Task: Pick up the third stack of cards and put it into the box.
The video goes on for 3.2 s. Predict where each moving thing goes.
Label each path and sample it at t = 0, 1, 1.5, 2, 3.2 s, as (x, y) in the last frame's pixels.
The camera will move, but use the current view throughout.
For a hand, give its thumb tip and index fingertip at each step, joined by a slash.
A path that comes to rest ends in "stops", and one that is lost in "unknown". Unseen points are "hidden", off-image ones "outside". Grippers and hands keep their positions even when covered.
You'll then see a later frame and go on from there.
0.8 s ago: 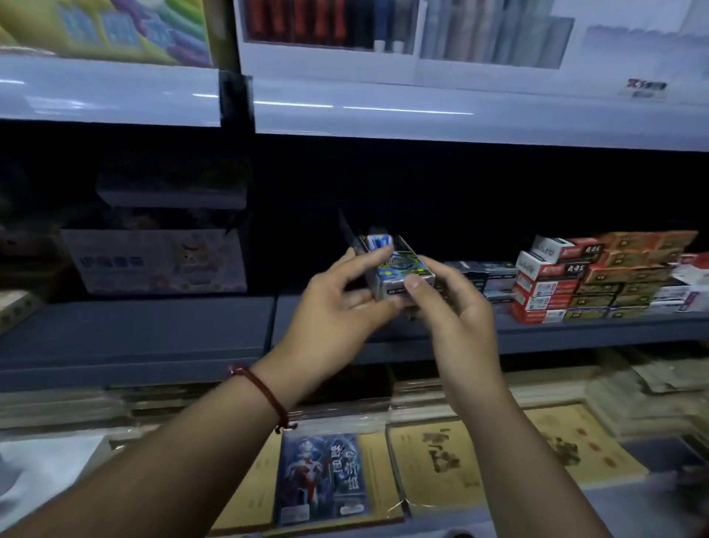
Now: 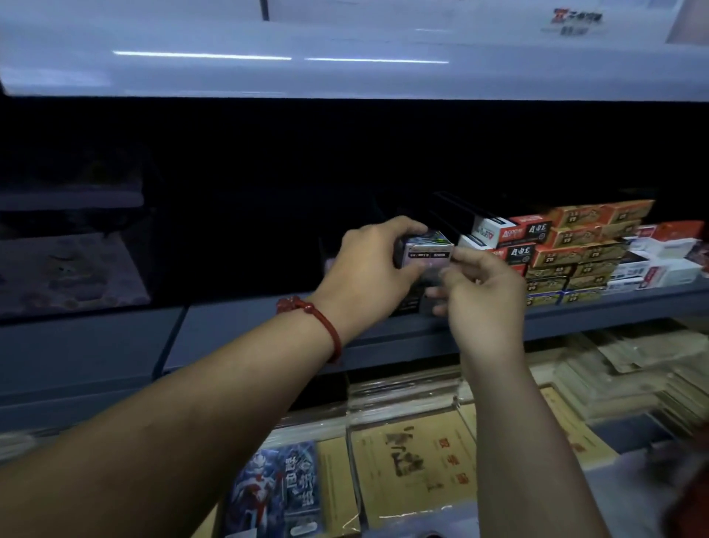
small dark card box with colorful printed top: (425, 249) (431, 235) (435, 239) (441, 240) (445, 245)
left hand: (423, 258)/(424, 225) (419, 234)/(419, 215) (426, 245)/(425, 211) (432, 251)/(430, 215) (431, 257)/(444, 217)
right hand: (448, 269)/(449, 249) (435, 291)/(440, 242) (441, 297)/(448, 244) (440, 298)/(447, 251) (441, 286)/(451, 309)

